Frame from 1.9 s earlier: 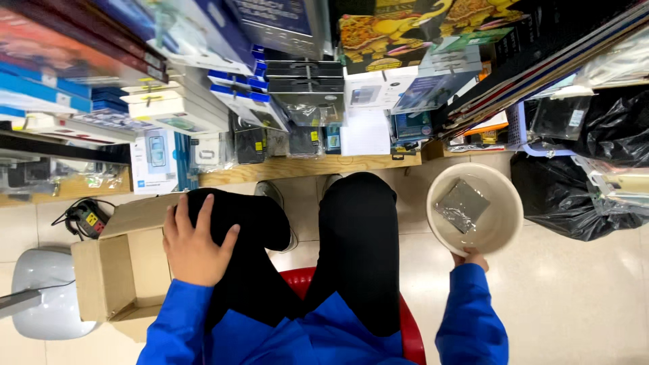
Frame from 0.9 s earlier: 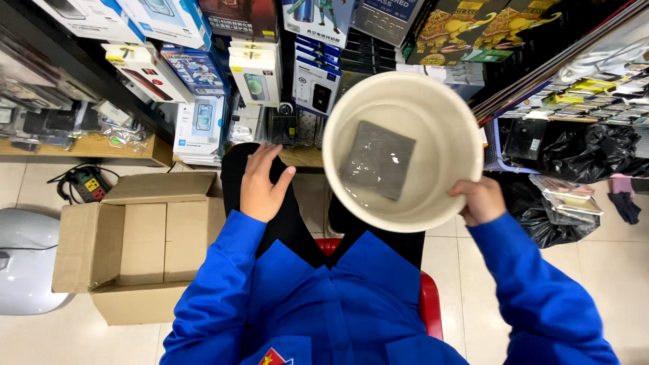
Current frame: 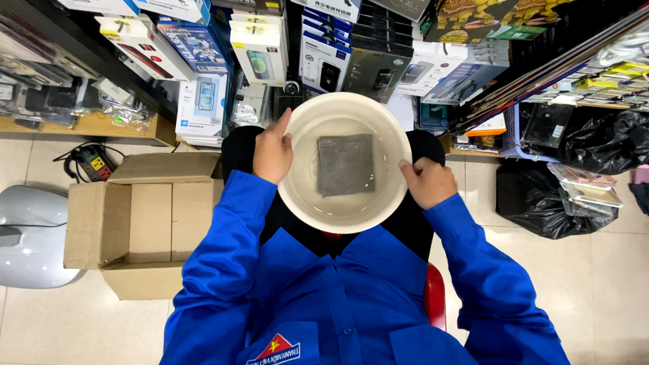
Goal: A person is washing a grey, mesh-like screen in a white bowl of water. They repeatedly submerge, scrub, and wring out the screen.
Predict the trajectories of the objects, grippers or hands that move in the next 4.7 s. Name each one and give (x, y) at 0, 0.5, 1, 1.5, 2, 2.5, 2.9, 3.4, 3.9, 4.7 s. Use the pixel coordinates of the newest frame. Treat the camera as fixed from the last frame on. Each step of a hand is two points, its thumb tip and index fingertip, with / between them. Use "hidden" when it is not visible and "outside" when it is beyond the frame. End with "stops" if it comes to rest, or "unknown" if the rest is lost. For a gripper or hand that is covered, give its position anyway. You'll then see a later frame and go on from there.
grey mesh-like cloth: (346, 164) (334, 165) (334, 165) (339, 162) (345, 161) (337, 155) (341, 151) (342, 144) (341, 156) (347, 155)
left hand: (287, 136)/(289, 111) (281, 136)/(284, 112) (284, 133)/(285, 109) (282, 80)/(275, 83) (328, 150)/(320, 143) (332, 117)/(332, 125) (340, 117)/(333, 123) (327, 137)/(318, 132) (338, 125)/(341, 139) (331, 154)/(323, 138)

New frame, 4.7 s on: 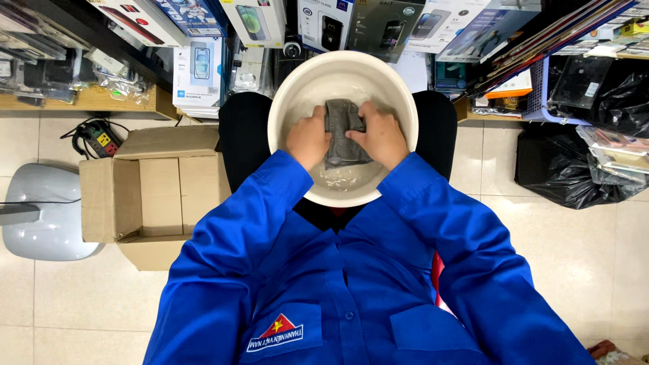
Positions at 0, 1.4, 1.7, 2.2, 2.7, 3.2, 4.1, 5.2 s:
grey mesh-like cloth: (345, 133) (342, 132) (342, 123) (348, 128) (341, 129) (347, 123) (340, 118) (343, 120)
left hand: (328, 132)/(319, 114) (335, 95)/(341, 107) (338, 94)/(344, 104) (341, 100)/(338, 113) (329, 128)/(333, 112) (340, 134)/(344, 84) (336, 92)/(322, 96) (334, 120)/(329, 89)
right hand: (349, 132)/(362, 114) (343, 94)/(338, 105) (346, 99)/(340, 114) (353, 100)/(354, 116) (347, 127)/(348, 117) (343, 116)/(336, 103) (350, 88)/(347, 100) (345, 117)/(355, 101)

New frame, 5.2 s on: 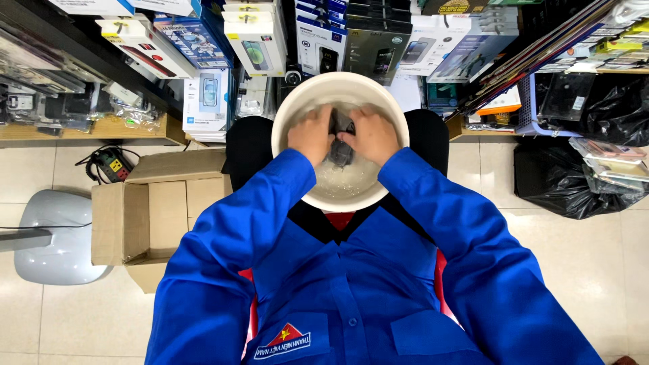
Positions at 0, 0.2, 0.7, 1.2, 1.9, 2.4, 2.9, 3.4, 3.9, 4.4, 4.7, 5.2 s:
grey mesh-like cloth: (341, 137) (339, 143) (344, 126) (341, 116) (351, 137) (341, 130) (351, 123) (342, 140) (335, 136) (334, 137) (343, 124) (347, 139)
left hand: (333, 137)/(327, 109) (321, 136)/(319, 127) (334, 139)/(337, 96) (335, 131)/(340, 112) (343, 139)/(346, 122) (339, 137)/(336, 121) (327, 137)/(340, 106) (330, 129)/(331, 128) (332, 141)/(328, 140) (344, 146)/(344, 141) (333, 138)/(340, 103) (338, 138)/(347, 120)
right hand: (342, 134)/(352, 120) (352, 134)/(352, 124) (348, 108)/(353, 112) (346, 108)/(354, 110) (339, 153)/(340, 142) (349, 129)/(350, 125) (345, 133)/(354, 134) (333, 158)/(345, 152) (343, 132)/(348, 132) (342, 127)/(339, 125) (347, 144)/(349, 134) (338, 158)/(360, 147)

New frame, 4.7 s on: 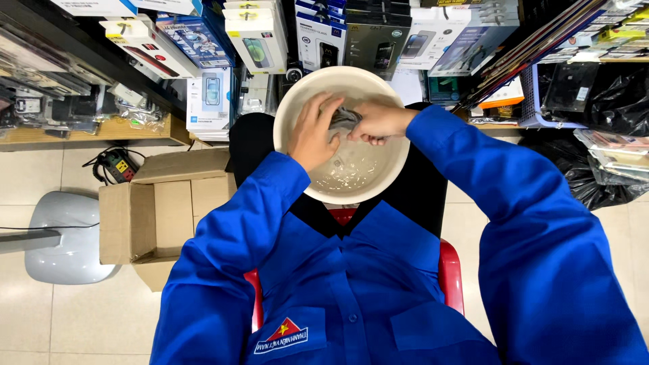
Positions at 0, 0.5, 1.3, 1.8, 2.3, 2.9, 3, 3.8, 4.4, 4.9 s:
grey mesh-like cloth: (345, 120) (349, 134) (334, 131) (332, 133) (361, 116) (338, 127) (337, 125) (332, 132) (341, 120) (351, 126)
left hand: (335, 134)/(341, 98) (340, 134)/(348, 115) (338, 146)/(335, 145) (341, 144)/(337, 142) (340, 132)/(358, 113) (335, 131)/(330, 128) (339, 128)/(335, 127) (346, 142)/(328, 142) (344, 138)/(335, 97) (354, 136)/(354, 106)
right hand: (349, 140)/(351, 130) (340, 154)/(362, 142) (342, 119)/(342, 118) (338, 125)/(337, 124) (355, 131)/(371, 125) (346, 127)/(354, 126) (346, 119)/(352, 119) (328, 114)/(338, 117) (353, 138)/(357, 125) (345, 152)/(359, 139)

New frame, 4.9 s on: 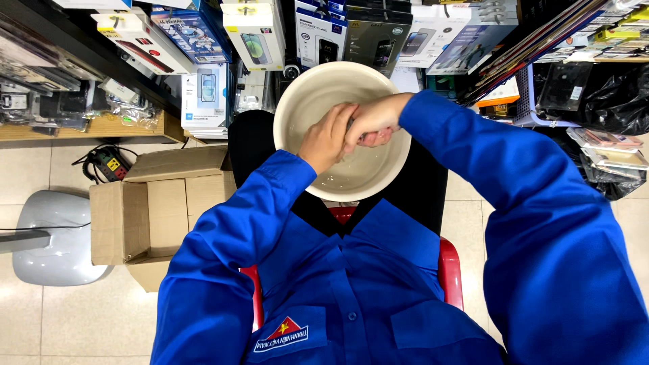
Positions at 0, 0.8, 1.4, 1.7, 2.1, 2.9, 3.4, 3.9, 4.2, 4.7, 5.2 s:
grey mesh-like cloth: (352, 125) (327, 126) (323, 117) (327, 118) (336, 102) (321, 88) (295, 110) (310, 118) (320, 114) (314, 119) (304, 118)
left hand: (354, 135)/(355, 104) (335, 126)/(325, 132) (322, 101)/(325, 125) (326, 101)/(326, 126) (310, 101)/(322, 106) (352, 139)/(338, 108) (266, 100)/(304, 77) (297, 97)/(318, 92) (319, 105)/(317, 101) (304, 100)/(309, 100) (317, 114)/(305, 105)
right hand: (345, 151)/(359, 138) (329, 103)/(332, 103) (320, 93)/(329, 95) (318, 96)/(333, 96) (359, 107)/(347, 86) (333, 87)/(335, 85) (296, 136)/(288, 125) (321, 113)/(314, 110) (338, 99)/(323, 83) (338, 137)/(327, 121) (372, 98)/(386, 92)

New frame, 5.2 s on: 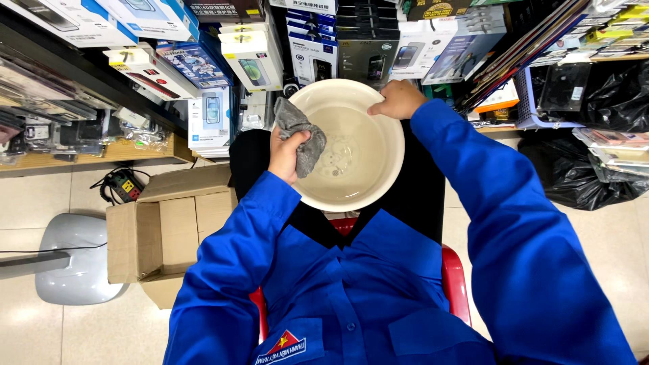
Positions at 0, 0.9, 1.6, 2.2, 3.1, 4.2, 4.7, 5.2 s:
white plastic bowl: (338, 145) (402, 113) (530, 168) (477, 198) (477, 168) stops
grey mesh-like cloth: (301, 136) (156, 109) (220, 185) (202, 205) (182, 136) (336, 107) (325, 131) (349, 151)
left hand: (313, 131)/(302, 124) (169, 106)/(151, 92) (226, 185)/(210, 185) (215, 208)/(201, 206) (190, 139)/(168, 132) (349, 131)/(339, 98) (282, 111)/(286, 120) (385, 151)/(379, 152)
right hand: (368, 113)/(381, 106) (457, 96)/(459, 88) (553, 209)/(559, 209) (470, 224)/(476, 226) (455, 167)/(449, 175) (349, 115)/(335, 115) (360, 120)/(358, 117) (351, 116)/(348, 107)

